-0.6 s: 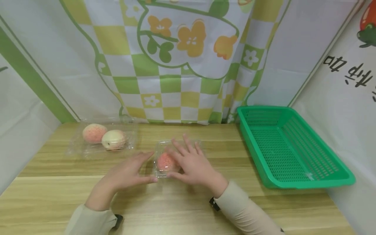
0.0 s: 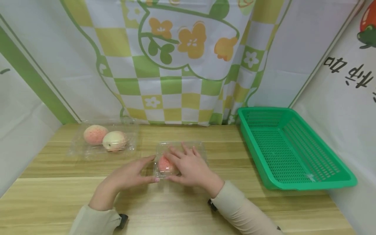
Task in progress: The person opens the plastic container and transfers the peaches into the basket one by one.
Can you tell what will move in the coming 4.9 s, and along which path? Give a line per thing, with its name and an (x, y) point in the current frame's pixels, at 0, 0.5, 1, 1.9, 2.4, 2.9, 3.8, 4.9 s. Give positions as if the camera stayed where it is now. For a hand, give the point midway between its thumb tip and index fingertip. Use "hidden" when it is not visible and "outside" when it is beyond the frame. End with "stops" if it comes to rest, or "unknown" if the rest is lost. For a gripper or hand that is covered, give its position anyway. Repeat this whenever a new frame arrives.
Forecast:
right hand: (161, 164) (162, 165) (161, 164) (163, 167) (180, 160) (185, 163) (188, 162) (189, 154)

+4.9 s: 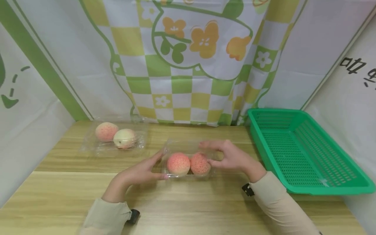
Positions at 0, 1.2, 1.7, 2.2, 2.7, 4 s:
clear plastic clamshell container: (189, 161) (189, 155) stops
left hand: (162, 160) (162, 161) (162, 166) (163, 167) stops
right hand: (198, 153) (202, 120) (203, 112) (202, 114) (205, 118) (197, 147)

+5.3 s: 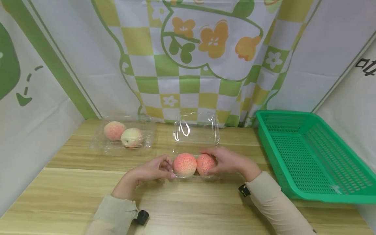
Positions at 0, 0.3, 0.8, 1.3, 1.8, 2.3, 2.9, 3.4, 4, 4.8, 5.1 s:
speckled pink peach: (206, 164) (207, 164) (207, 164) (207, 163) (209, 159) (211, 153) (221, 142) (236, 131) (258, 122) (287, 116) (287, 117)
right hand: (197, 162) (197, 163) (198, 162) (198, 161) (200, 157) (203, 151) (212, 141) (227, 130) (251, 119) (280, 113) (279, 113)

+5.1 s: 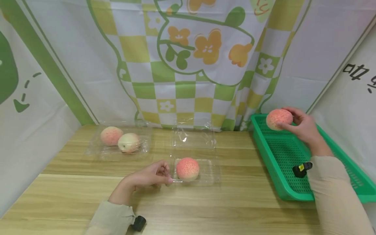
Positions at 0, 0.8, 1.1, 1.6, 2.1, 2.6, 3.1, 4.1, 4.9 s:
speckled pink peach: (280, 119) (275, 133) (275, 136) (274, 142) (274, 145) stops
right hand: (272, 116) (268, 128) (266, 132) (266, 137) (265, 140) (265, 135) (264, 121) (236, 105) (199, 138)

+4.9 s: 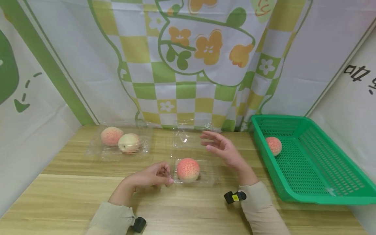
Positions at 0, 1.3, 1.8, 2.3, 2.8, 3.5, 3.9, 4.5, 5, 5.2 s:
clear plastic clamshell container: (195, 158) (195, 158) (194, 158) (193, 158) (193, 159) (201, 165) (207, 162) (219, 161) (226, 161) (230, 160)
pink and yellow peach: (189, 170) (189, 170) (184, 170) (184, 171) (184, 170) (198, 155) (215, 142) (244, 123) (267, 115) (273, 116)
left hand: (166, 177) (166, 177) (166, 177) (166, 178) (166, 178) (171, 177) (177, 177) (189, 175) (198, 174) (202, 174)
right hand: (199, 139) (182, 162) (178, 166) (177, 169) (177, 167) (192, 152) (207, 139) (237, 119) (259, 112) (265, 112)

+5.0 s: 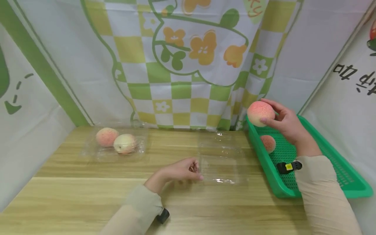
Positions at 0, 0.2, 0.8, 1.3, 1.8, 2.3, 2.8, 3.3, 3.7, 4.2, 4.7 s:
clear plastic clamshell container: (222, 159) (226, 158) (230, 156) (233, 153) (234, 153) (234, 156) stops
pink and yellow peach: (261, 114) (267, 115) (283, 116) (289, 125) (288, 134) (287, 138) (285, 143) (288, 145) stops
left hand: (194, 173) (199, 173) (206, 169) (212, 170) (213, 174) (213, 176) (213, 176) (196, 167) (164, 149) (131, 132) (103, 125)
right hand: (253, 110) (259, 111) (275, 113) (281, 121) (280, 128) (278, 133) (276, 138) (275, 129) (270, 112) (237, 100) (190, 111)

